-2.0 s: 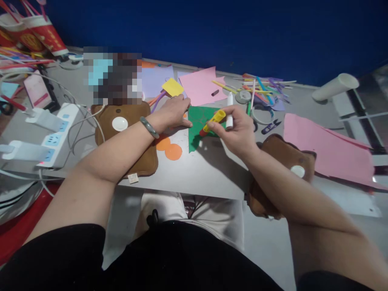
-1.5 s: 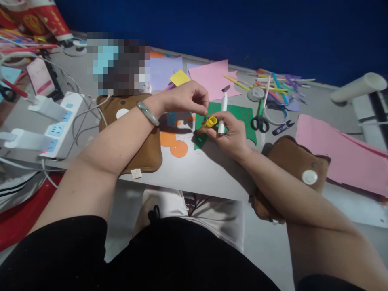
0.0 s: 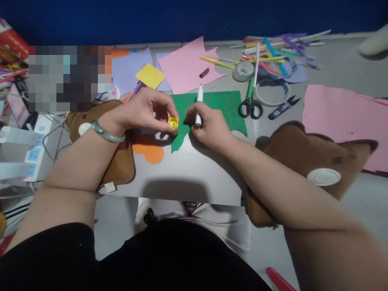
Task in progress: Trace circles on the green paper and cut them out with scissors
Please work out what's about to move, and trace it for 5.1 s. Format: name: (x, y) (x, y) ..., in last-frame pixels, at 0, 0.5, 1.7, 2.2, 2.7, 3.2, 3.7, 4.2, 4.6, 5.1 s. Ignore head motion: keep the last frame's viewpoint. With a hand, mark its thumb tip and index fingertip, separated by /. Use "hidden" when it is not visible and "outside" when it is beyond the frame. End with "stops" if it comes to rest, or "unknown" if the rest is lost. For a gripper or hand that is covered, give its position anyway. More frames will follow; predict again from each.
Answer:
left hand: (177, 131)/(176, 123) (172, 134)/(175, 125) (171, 129)/(185, 118) (172, 130)/(184, 115) (171, 130)/(185, 116) (173, 130)/(182, 122) (180, 131)/(182, 124) (177, 130)/(179, 124) (172, 131)/(172, 125) (174, 133)/(176, 126)

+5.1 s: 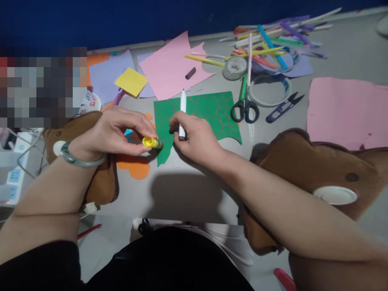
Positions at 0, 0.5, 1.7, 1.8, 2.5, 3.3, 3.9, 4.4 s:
yellow glue stick: (152, 143) (152, 142) (161, 136) stops
white marker pen: (182, 115) (183, 115) (185, 104) (194, 96) (170, 170) (174, 167) (177, 163) (183, 149)
left hand: (153, 149)/(153, 141) (154, 148)/(154, 142) (159, 141)/(162, 136) (160, 141)/(161, 136) (156, 140)/(158, 139) (157, 139)/(160, 138) (157, 140)/(159, 137) (158, 141)/(155, 138)
right hand: (179, 135)/(166, 128) (179, 135)/(166, 127) (173, 111)/(172, 105) (180, 104)/(179, 90) (162, 170)/(156, 168) (165, 168)/(163, 167) (167, 166)/(168, 165) (170, 147)/(176, 146)

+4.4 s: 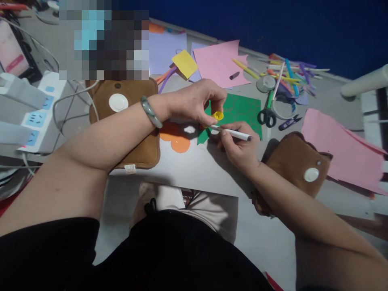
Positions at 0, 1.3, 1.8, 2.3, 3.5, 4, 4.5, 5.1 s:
white marker pen: (232, 133) (230, 84) hidden hidden (234, 96) (244, 107) stops
left hand: (209, 122)/(213, 117) (209, 118)/(216, 119) (208, 118)/(215, 119) (208, 117)/(215, 119) (210, 118)/(214, 117) (217, 117)/(213, 112) (216, 125)/(217, 120) (214, 127)/(213, 123)
right hand: (221, 129)/(220, 131) (208, 97)/(216, 109) (200, 115)/(201, 109) (201, 110)/(206, 100) (209, 103)/(219, 114) (244, 96)/(236, 104) (243, 97)/(237, 106) (237, 100)/(239, 106)

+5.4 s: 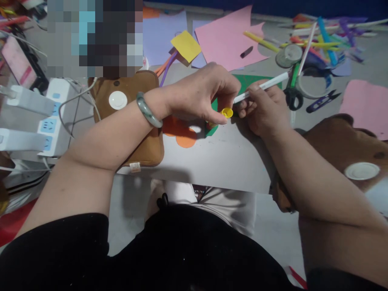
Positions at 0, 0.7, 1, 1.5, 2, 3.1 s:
white marker pen: (259, 88) (260, 88) (259, 87) (268, 86) (271, 86) (262, 89)
right hand: (248, 83)/(252, 89) (249, 85)/(251, 90) (249, 82)/(251, 89) (266, 75)/(252, 89) (273, 73)/(254, 88) (252, 84)/(249, 90)

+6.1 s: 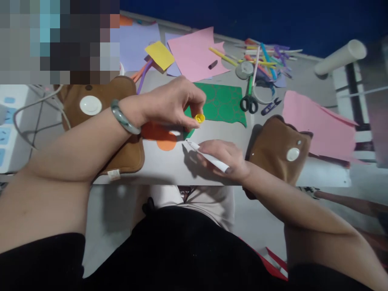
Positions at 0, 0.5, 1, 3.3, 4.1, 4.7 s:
white marker pen: (209, 156) (202, 148) (201, 146) hidden (219, 104) (218, 126)
left hand: (203, 119)/(190, 116) (194, 123)/(193, 119) (199, 122)/(191, 118) (197, 121)/(196, 114) (204, 117)/(193, 114) (206, 119)/(194, 115)
right hand: (198, 157)/(197, 156) (196, 148)/(189, 143) (195, 146)/(190, 147) (188, 112)/(191, 106) (193, 109)/(205, 113) (202, 123)/(209, 129)

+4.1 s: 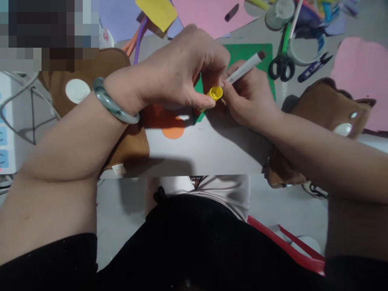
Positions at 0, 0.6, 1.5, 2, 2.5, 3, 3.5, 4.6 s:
yellow glue stick: (213, 95) (213, 96) (215, 53) (226, 76) (223, 80) stops
white marker pen: (242, 70) (241, 102) (236, 151) (237, 151) (236, 153) (237, 153) (234, 151) (239, 152)
left hand: (222, 91)/(205, 90) (225, 94)/(207, 92) (225, 51)/(212, 30) (241, 87)/(224, 75) (237, 91)/(222, 78) (226, 95)/(219, 83) (227, 95)/(217, 81) (224, 96)/(219, 83)
right hand: (205, 83)/(220, 87) (218, 101)/(227, 108) (219, 145)/(219, 147) (218, 144)/(222, 147) (215, 147)/(218, 149) stops

